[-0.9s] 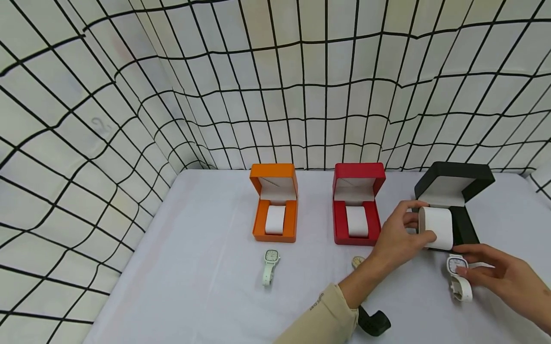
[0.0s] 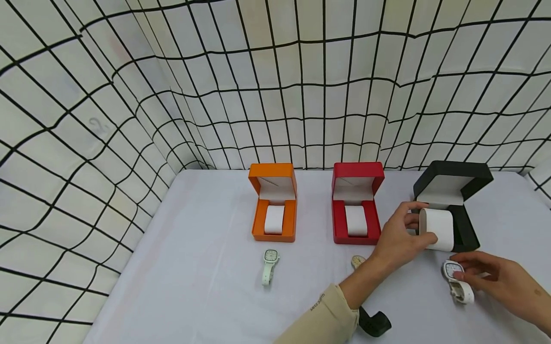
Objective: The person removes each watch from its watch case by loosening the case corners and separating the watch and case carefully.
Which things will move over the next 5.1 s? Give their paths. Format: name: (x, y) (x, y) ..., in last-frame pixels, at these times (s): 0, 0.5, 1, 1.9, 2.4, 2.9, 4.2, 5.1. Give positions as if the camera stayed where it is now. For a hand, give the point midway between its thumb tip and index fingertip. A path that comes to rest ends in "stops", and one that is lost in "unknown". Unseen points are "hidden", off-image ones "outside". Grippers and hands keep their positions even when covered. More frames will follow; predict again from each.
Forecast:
white watch cushion: (437, 229) (437, 228) (443, 228) (453, 232) (452, 228) (446, 225) (449, 221) (449, 221)
left hand: (419, 221) (418, 220) (425, 220) (431, 224) (430, 226) (425, 223) stops
right hand: (439, 266) (446, 263) (455, 247) (450, 236) (451, 231) (446, 228) (444, 221) (443, 222)

